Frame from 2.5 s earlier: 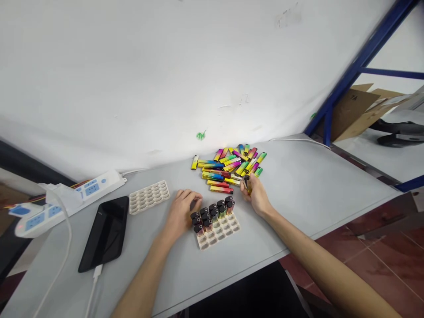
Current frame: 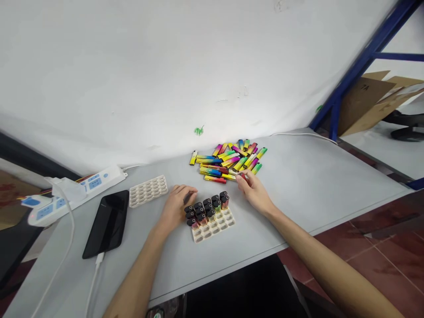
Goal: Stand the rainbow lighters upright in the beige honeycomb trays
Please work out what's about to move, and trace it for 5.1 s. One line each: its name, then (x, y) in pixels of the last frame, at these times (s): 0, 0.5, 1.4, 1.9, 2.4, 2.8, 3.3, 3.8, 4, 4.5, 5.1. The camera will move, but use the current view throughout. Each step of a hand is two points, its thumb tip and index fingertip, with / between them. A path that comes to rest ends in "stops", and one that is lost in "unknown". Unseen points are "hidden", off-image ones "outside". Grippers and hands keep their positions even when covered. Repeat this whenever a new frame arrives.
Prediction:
red-yellow rainbow lighter: (241, 177) (243, 186) (244, 184) (242, 180) (220, 212) stops
red-yellow rainbow lighter: (215, 179) (215, 179) (215, 179) (215, 179) (215, 179) (215, 179) (215, 179) (220, 184) (244, 183) stops
right hand: (237, 176)/(240, 181) (232, 184)/(243, 193) (236, 183)/(245, 191) (240, 183)/(238, 184) (225, 218)/(219, 210) (225, 216)/(218, 207) (228, 187)/(228, 178) (231, 181)/(231, 181) (248, 168)/(246, 172) (242, 175)/(243, 184) (243, 174)/(241, 182)

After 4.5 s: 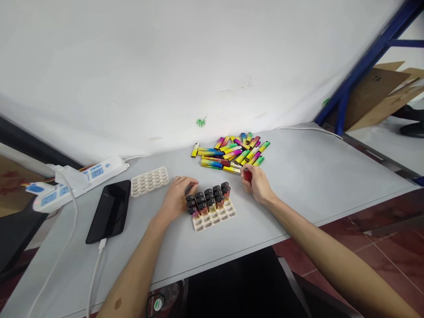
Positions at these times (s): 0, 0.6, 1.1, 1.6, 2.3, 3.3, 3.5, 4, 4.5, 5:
red-yellow rainbow lighter: (248, 176) (247, 176) (241, 180) (238, 195) (229, 199) stops
green-yellow rainbow lighter: (258, 163) (258, 163) (258, 163) (258, 163) (258, 163) (250, 169) (253, 170) (255, 167) (259, 172) (258, 171)
right hand: (245, 166)/(245, 176) (245, 166)/(243, 174) (242, 169)/(235, 175) (239, 195)/(240, 187) (239, 184)/(238, 187) (249, 159)/(250, 173) (253, 158)/(255, 177) (250, 161)/(249, 167) (259, 160)/(258, 176) (259, 159)/(256, 177)

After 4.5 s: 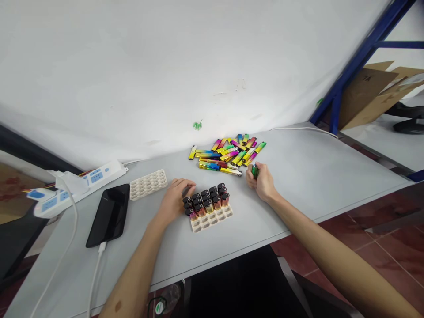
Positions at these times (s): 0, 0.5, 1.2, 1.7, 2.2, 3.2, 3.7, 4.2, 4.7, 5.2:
green-yellow rainbow lighter: (255, 172) (254, 171) (218, 209) (196, 221) stops
yellow-gold rainbow lighter: (231, 171) (231, 171) (231, 171) (231, 171) (231, 171) (231, 171) (238, 167) (254, 175) (259, 178) (258, 178)
right hand: (254, 160)/(254, 177) (254, 160)/(252, 177) (225, 214)/(223, 203) (198, 224)/(198, 216) (194, 229)/(194, 222) (226, 181)/(225, 181) (242, 172)/(243, 169) (251, 164)/(248, 168) (256, 166)/(257, 184) (256, 165)/(256, 184)

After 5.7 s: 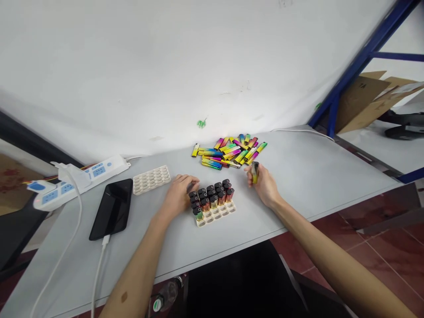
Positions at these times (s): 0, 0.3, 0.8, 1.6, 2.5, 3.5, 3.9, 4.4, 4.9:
yellow-gold rainbow lighter: (255, 173) (249, 178) (209, 213) (207, 210) stops
blue-yellow rainbow lighter: (212, 163) (212, 163) (212, 163) (212, 163) (232, 157) (235, 166) stops
right hand: (259, 162)/(248, 173) (247, 177)/(250, 176) (211, 217)/(210, 209) (220, 169)/(220, 164) (229, 155)/(231, 160) (225, 162)/(236, 173) (224, 164)/(235, 174) (224, 162)/(236, 173) (226, 160)/(228, 172)

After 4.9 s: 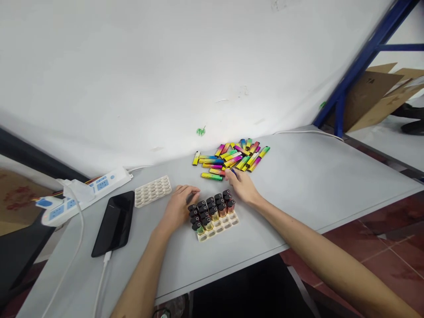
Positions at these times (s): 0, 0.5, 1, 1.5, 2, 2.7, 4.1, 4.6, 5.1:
blue-yellow rainbow lighter: (235, 173) (234, 166) (221, 216) (217, 220) stops
green-yellow rainbow lighter: (212, 177) (212, 177) (212, 177) (212, 177) (212, 177) (220, 178) (239, 175) (234, 177) (252, 183)
right hand: (227, 170)/(229, 182) (231, 171)/(232, 167) (217, 227)/(219, 208) (211, 226)/(218, 216) (220, 211)/(227, 206) (226, 175)/(229, 175) (237, 166)/(239, 180) (233, 166)/(229, 176) (247, 180)/(251, 180)

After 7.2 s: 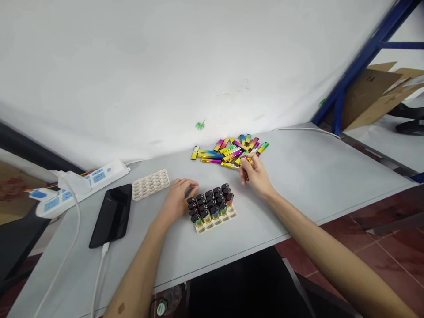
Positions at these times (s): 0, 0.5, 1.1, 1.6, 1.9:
right hand: (241, 159)/(241, 162) (239, 161)/(240, 166) (245, 159)/(246, 176) (243, 160)/(243, 178) (242, 160)/(236, 169)

